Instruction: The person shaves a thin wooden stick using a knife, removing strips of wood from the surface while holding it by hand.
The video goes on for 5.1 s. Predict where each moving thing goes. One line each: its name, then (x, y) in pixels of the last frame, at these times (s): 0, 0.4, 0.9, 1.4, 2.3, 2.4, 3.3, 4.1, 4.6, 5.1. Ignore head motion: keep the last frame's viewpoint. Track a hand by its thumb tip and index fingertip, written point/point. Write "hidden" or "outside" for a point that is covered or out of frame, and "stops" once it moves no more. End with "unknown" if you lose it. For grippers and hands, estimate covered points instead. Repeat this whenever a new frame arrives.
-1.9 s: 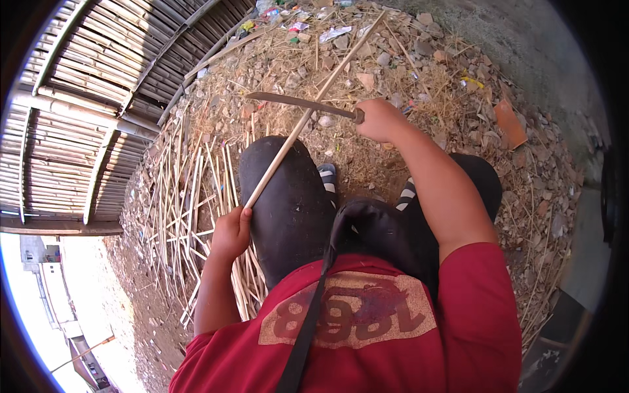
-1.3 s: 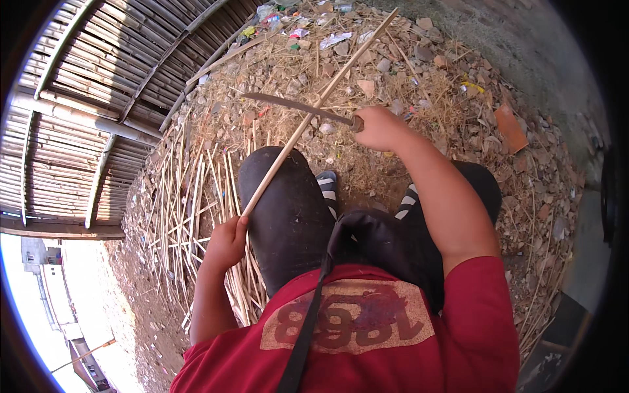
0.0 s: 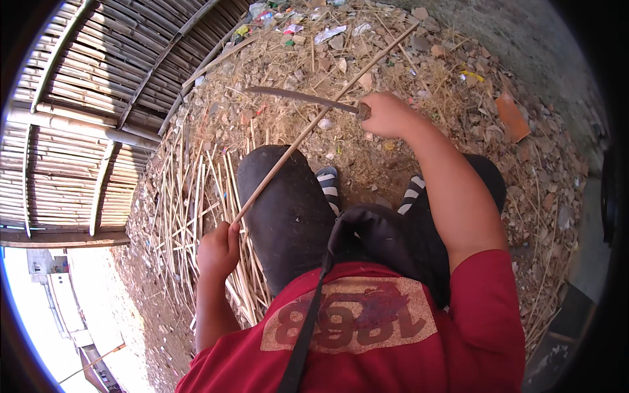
thin wooden stick: (321, 115) (320, 116) (317, 116) (326, 125) (304, 111) (307, 114) (310, 109) (314, 115) stops
long knife: (309, 98) (297, 120) (303, 107) (327, 93) (284, 128) (301, 110) (338, 63) (329, 78) (320, 95) (302, 119)
left hand: (236, 225)/(230, 239) (243, 221)/(236, 236) (243, 217)/(238, 232) (238, 215)/(230, 230) (238, 215)/(235, 230) (240, 213)/(236, 228) (231, 219)/(226, 232) stops
right hand: (368, 121)/(368, 117) (358, 138)/(360, 128) (363, 141)/(361, 135) (377, 123)/(379, 121) (350, 141)/(352, 131) (359, 136)/(362, 128) (377, 114)/(381, 110) (374, 126)/(376, 115) (367, 133)/(372, 123) (365, 139)/(365, 125)

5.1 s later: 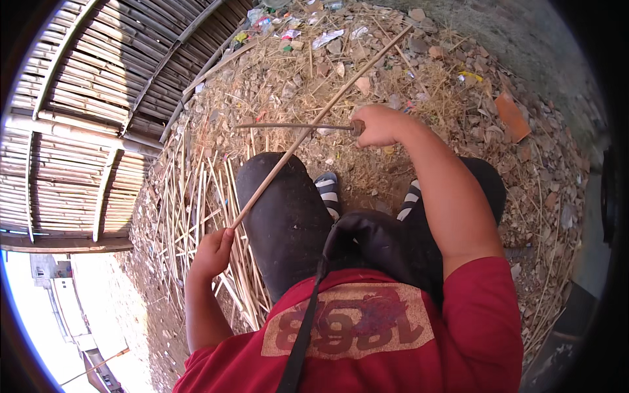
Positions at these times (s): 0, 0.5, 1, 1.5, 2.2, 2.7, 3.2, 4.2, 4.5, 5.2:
long knife: (300, 126) (320, 86) (305, 96) (279, 151) (282, 142) (321, 97) (288, 127) (320, 97) (294, 130) (290, 141)
left hand: (230, 228)/(228, 243) (229, 225)/(228, 230) (243, 224)/(235, 237) (247, 221)/(241, 233) (240, 224)/(235, 237) (242, 222)/(236, 233) (246, 224)/(239, 236) stops
right hand: (362, 144)/(362, 130) (370, 124)/(372, 115) (355, 134)/(358, 125) (347, 152)/(347, 144) (346, 154)/(347, 147) (370, 137)/(369, 130) (355, 149)/(354, 143) (366, 133)/(368, 128) (359, 148)/(359, 143) (356, 155)/(355, 144)

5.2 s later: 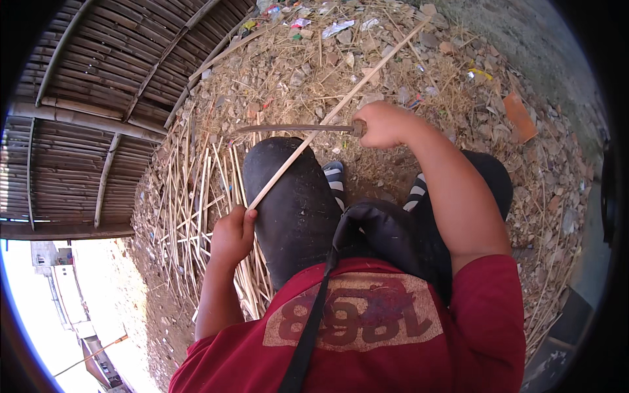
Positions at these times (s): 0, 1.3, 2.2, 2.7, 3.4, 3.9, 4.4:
thin wooden stick: (332, 114) (322, 95) (333, 73) (330, 99) (330, 100) (336, 104) (344, 109)
long knife: (300, 127) (295, 111) (313, 84) (296, 132) (308, 98) (309, 130) (324, 100)
left hand: (254, 210)/(243, 222) (253, 220)/(246, 234) (259, 222)/(252, 237) (256, 219)/(252, 232) (257, 222)/(251, 234) (260, 223)/(253, 235) (262, 224)/(253, 235)
right hand: (367, 144)/(366, 132) (353, 134)/(356, 116) (369, 131)/(370, 109) (358, 138)/(364, 124) (372, 122)/(370, 113) (377, 130)/(378, 121) (387, 120)/(387, 112)

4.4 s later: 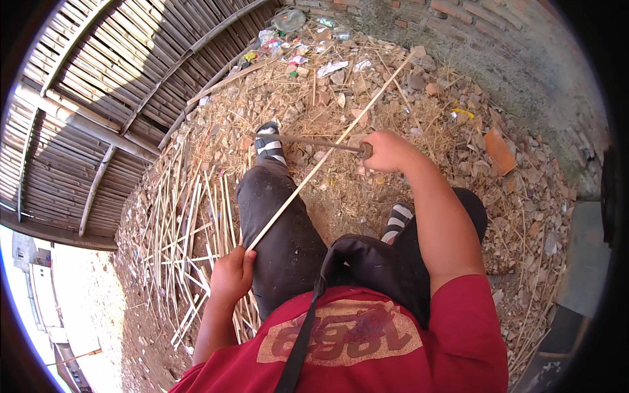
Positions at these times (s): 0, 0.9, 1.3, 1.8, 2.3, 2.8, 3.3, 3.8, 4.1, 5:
thin wooden stick: (331, 150) (323, 133) (323, 136) (319, 134) (320, 136) (318, 135) (319, 137) (316, 134) (314, 136) (331, 148)
long knife: (313, 141) (322, 116) (315, 129) (337, 98) (350, 90) (343, 90) (349, 90) (343, 92) (326, 137) (329, 135)
right hand: (370, 161)/(370, 153) (364, 153)/(369, 145) (367, 156)/(368, 150) (374, 141)/(380, 138) (386, 137)/(388, 132) (379, 143)/(382, 135) (378, 144)/(381, 140) (375, 148)/(380, 141) (372, 165)/(374, 147) (381, 164)/(382, 147)

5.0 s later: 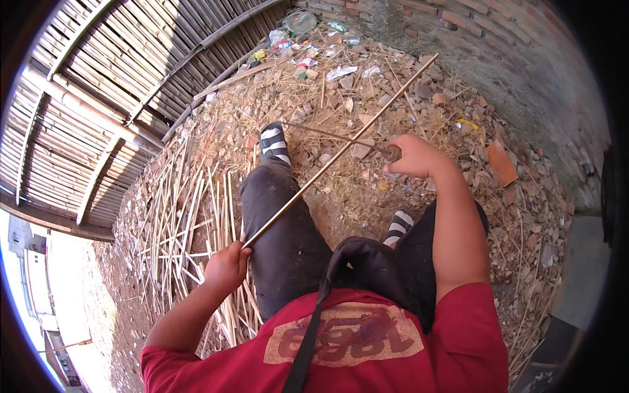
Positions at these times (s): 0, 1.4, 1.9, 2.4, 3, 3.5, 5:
thin wooden stick: (341, 151) (328, 149) (327, 152) (334, 162) (336, 152) (327, 151) (329, 152)
long knife: (340, 138) (334, 123) (350, 110) (352, 126) (335, 119) (306, 160) (296, 174)
right hand: (390, 170)/(391, 153) (380, 158)/(380, 153) (385, 154)/(386, 150) (383, 161)/(383, 158) (379, 161)/(378, 152) (367, 176)/(367, 165) (362, 180)/(356, 172)

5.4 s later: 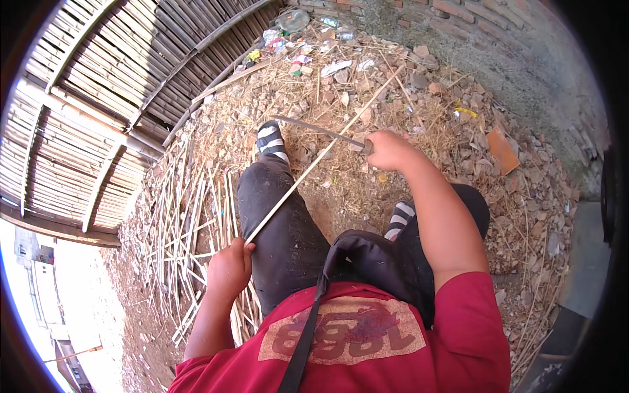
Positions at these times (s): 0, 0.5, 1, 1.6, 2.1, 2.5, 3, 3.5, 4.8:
thin wooden stick: (325, 151) (327, 148) (321, 138) (326, 146) (324, 147) (329, 152) (332, 144) (329, 149) (326, 141)
long knife: (321, 131) (308, 131) (295, 155) (297, 167) (297, 166) (320, 117) (303, 143) (297, 178) (303, 144)
right hand: (371, 159)/(369, 152) (362, 155)/(361, 148) (353, 157)/(353, 151) (359, 159)/(359, 151) (361, 159)/(359, 152) (363, 152)/(364, 145) (364, 158)/(362, 150) (357, 172)/(358, 162) (360, 160)/(359, 155)

